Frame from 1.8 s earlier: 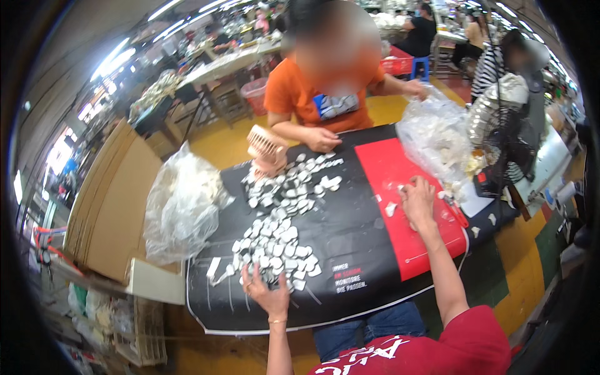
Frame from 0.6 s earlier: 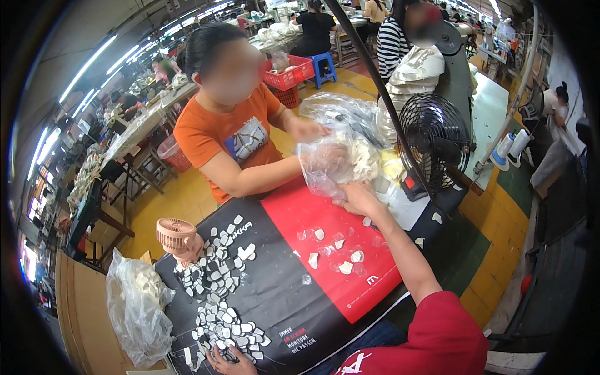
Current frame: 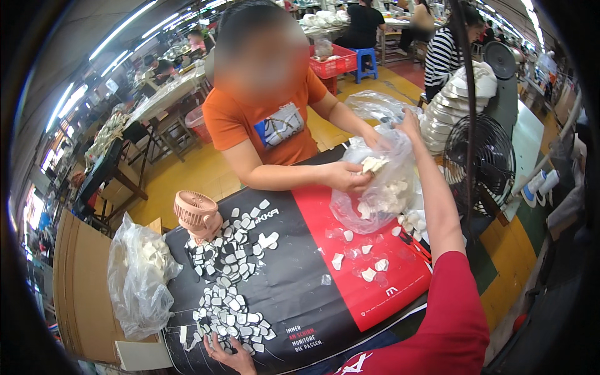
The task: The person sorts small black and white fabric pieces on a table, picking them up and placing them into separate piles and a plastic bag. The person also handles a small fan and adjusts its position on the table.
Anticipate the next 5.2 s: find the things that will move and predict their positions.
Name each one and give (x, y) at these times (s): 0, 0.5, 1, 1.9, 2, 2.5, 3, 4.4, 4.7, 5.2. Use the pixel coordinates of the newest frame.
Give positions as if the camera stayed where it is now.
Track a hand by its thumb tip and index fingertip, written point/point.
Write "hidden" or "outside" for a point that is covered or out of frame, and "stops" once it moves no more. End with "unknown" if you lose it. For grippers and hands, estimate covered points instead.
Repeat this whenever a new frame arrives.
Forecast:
clear plastic bag: (380, 108) (381, 111) (404, 90) (363, 73) (347, 90) (210, 355) (158, 340) (372, 183) (368, 171) (367, 176)
bunch of black fabric pieces: hidden hidden (414, 103) (366, 108) (356, 123) (248, 277) (189, 358) (403, 168) (396, 151) (387, 154)
left hand: (229, 338)/(214, 335) (231, 341)/(219, 338) (230, 340)/(220, 338) (235, 337)/(217, 332) (238, 338)/(216, 333) (210, 343)/(193, 319) outside/(154, 369) (302, 210)/(285, 203) (332, 212)/(302, 205) (401, 258)/(371, 234)
right hand: (391, 124)/(403, 108) (398, 120)/(404, 116) (433, 104)/(427, 108) (403, 62)/(387, 53) (392, 73)/(371, 62) (254, 313)/(232, 318) (313, 218)/(318, 199) (427, 153)/(420, 145) (410, 117)/(406, 109) (412, 115)/(404, 112)

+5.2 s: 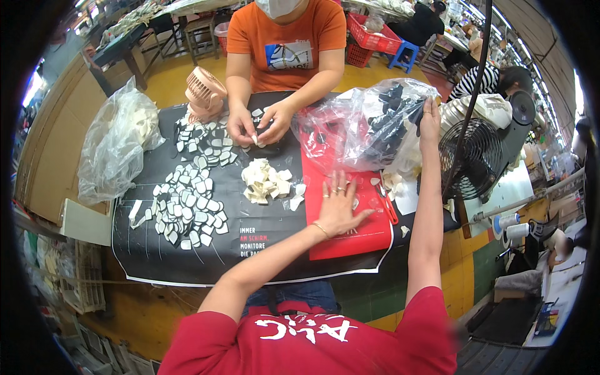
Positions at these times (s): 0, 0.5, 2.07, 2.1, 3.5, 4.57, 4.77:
clear plastic bag: (367, 128) (374, 125) (389, 90) (391, 91) (379, 101) (115, 241) (89, 342)
bunch of black fabric pieces: (392, 122) (372, 125) (368, 110) (365, 120) (349, 150) stops
left hand: (369, 210)/(351, 177) (346, 167)/(314, 142) (338, 203)/(329, 189) (339, 204)/(329, 187) (350, 190)/(324, 131) (90, 341)/(77, 329) unknown
right hand: (428, 98)/(423, 94) (416, 74)/(416, 76) outside outside (404, 51)/(407, 21) (140, 138)/(130, 14) (153, 347)/(69, 221)

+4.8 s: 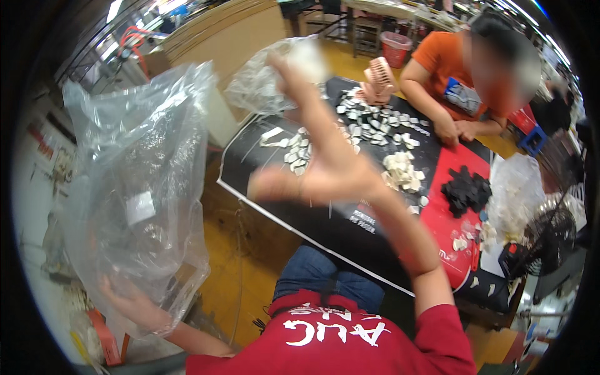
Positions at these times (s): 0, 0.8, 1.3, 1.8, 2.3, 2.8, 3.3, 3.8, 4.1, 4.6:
clear plastic bag: (141, 192) (288, 261) (344, 267) (356, 286) (349, 280) (335, 273) (339, 276) (338, 273) stops
left hand: (120, 279)/(109, 269) (280, 298)/(284, 275) (316, 280)/(336, 275) (301, 262)/(323, 265) (298, 246)/(319, 254) (324, 265)/(324, 252) (314, 284)/(342, 253) (321, 275)/(340, 252) (326, 275)/(336, 262) (323, 160)/(291, 131)
right hand: (263, 215)/(285, 68) (341, 208)/(332, 205) (429, 274)/(420, 269) (410, 278)/(421, 267) (349, 293)/(344, 261) (348, 289)/(343, 270) (363, 301)/(357, 265) (352, 275)/(353, 250) (346, 284)/(347, 268) (325, 206)/(345, 147)

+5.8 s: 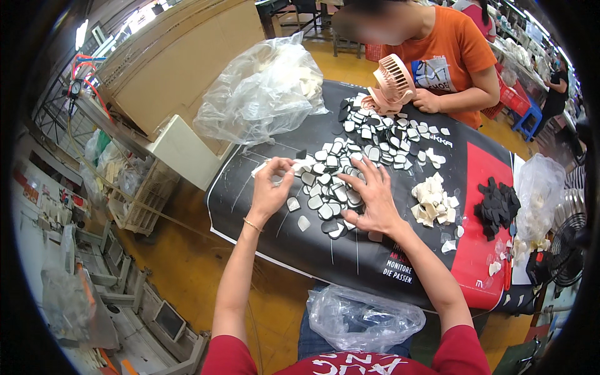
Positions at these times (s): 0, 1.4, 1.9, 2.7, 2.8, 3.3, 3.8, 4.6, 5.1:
handful of black and white pieces: (333, 187) (348, 195) (350, 181) (384, 151) (391, 154) (375, 303) (356, 321) (366, 321) (366, 321)
left hand: (292, 170)/(288, 173) (355, 183)/(337, 161) (343, 160)/(327, 148) (331, 316)/(308, 292) (330, 311)/(311, 287) (328, 313)/(317, 294) (323, 325)/(323, 304) (303, 174)/(301, 165) (273, 141)/(266, 130)
right hand: (340, 210)/(342, 174) (342, 224)/(343, 165) (343, 201)/(340, 166) (376, 161)/(385, 138) (384, 163)/(394, 139) (378, 311)/(376, 284) (352, 328)/(362, 308) (332, 241)/(337, 214) (332, 235)/(349, 191)

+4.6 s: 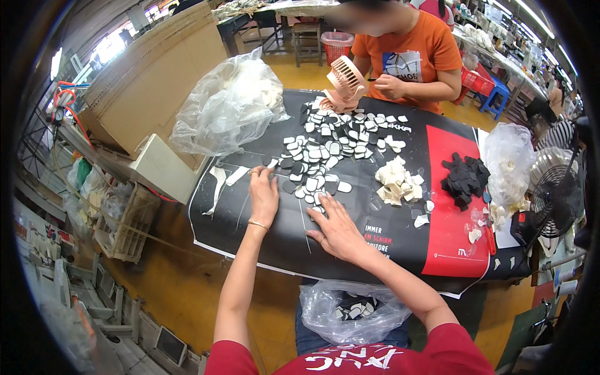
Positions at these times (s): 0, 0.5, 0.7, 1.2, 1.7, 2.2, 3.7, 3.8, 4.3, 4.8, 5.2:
handful of black and white pieces: (314, 167) (314, 167) (314, 167) (314, 167) (314, 167) (315, 174) (349, 152) (358, 172) (339, 317) (356, 310) hidden
left hand: (273, 178)/(270, 170) (242, 151)/(236, 142) (261, 157)/(255, 144) (285, 178)/(285, 180) (294, 198)/(292, 188) (309, 158)/(296, 137) (322, 316)/(306, 303) (318, 314)/(306, 301) (322, 318)/(316, 302) (305, 277)/(292, 250) (348, 212)/(317, 179)
right hand: (308, 234)/(309, 208) (307, 228)/(317, 186) (310, 222)/(318, 189) (316, 206)/(319, 189) (367, 192)/(367, 188) (315, 246)/(330, 186) (333, 140)/(337, 135) (343, 164)/(340, 164) (340, 330)/(332, 308) (333, 294)/(341, 274) (363, 116)/(375, 108)

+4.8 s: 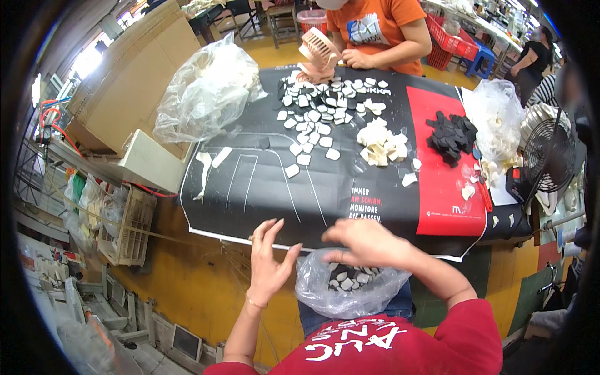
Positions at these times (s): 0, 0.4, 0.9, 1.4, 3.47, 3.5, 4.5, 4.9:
handful of black and white pieces: (323, 105) (323, 105) (313, 113) (294, 132) (290, 127) (290, 127) (314, 96) (343, 129)
left hand: (298, 248)/(281, 221) (335, 179)/(301, 150) (284, 173)/(268, 153) (273, 129)/(258, 117) (276, 95)/(290, 105) (276, 94)/(291, 105) (318, 245)/(316, 223) (330, 308)/(341, 293)
right hand: (327, 262)/(334, 241) (340, 85)/(353, 76) (317, 105)/(325, 99) (310, 165)/(318, 110) (298, 164)/(299, 109) (295, 164)/(297, 109) (302, 106)/(312, 94) (328, 137)/(333, 131)

